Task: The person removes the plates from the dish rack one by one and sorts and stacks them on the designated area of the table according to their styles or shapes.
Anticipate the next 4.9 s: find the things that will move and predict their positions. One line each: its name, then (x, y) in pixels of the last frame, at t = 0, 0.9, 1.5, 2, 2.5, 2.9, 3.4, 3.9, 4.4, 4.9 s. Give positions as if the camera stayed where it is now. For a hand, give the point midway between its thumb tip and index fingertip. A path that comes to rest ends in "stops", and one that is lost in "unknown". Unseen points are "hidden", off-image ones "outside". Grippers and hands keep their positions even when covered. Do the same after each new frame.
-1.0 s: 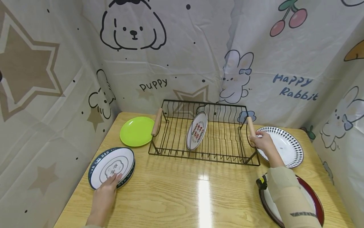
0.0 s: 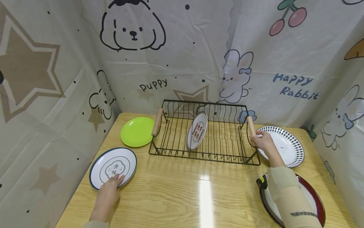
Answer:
left hand: (118, 180) (120, 180) (132, 147) (164, 132) (192, 132) (199, 133) (201, 135) (199, 134) (197, 136) (192, 134)

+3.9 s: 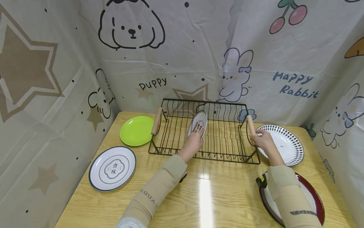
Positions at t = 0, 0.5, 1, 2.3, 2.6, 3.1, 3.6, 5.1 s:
white plate with red Chinese characters: (197, 129) (197, 127) (193, 126) (157, 110) (144, 114) (125, 132) (120, 149) (114, 165)
left hand: (199, 133) (196, 135) (191, 134) (156, 127) (144, 133) (127, 145) (124, 161) (120, 175)

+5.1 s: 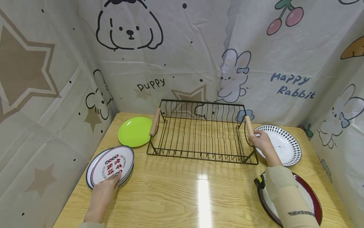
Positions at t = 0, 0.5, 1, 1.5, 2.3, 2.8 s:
left hand: (118, 176) (116, 178) (117, 178) (118, 181) (122, 169) unknown

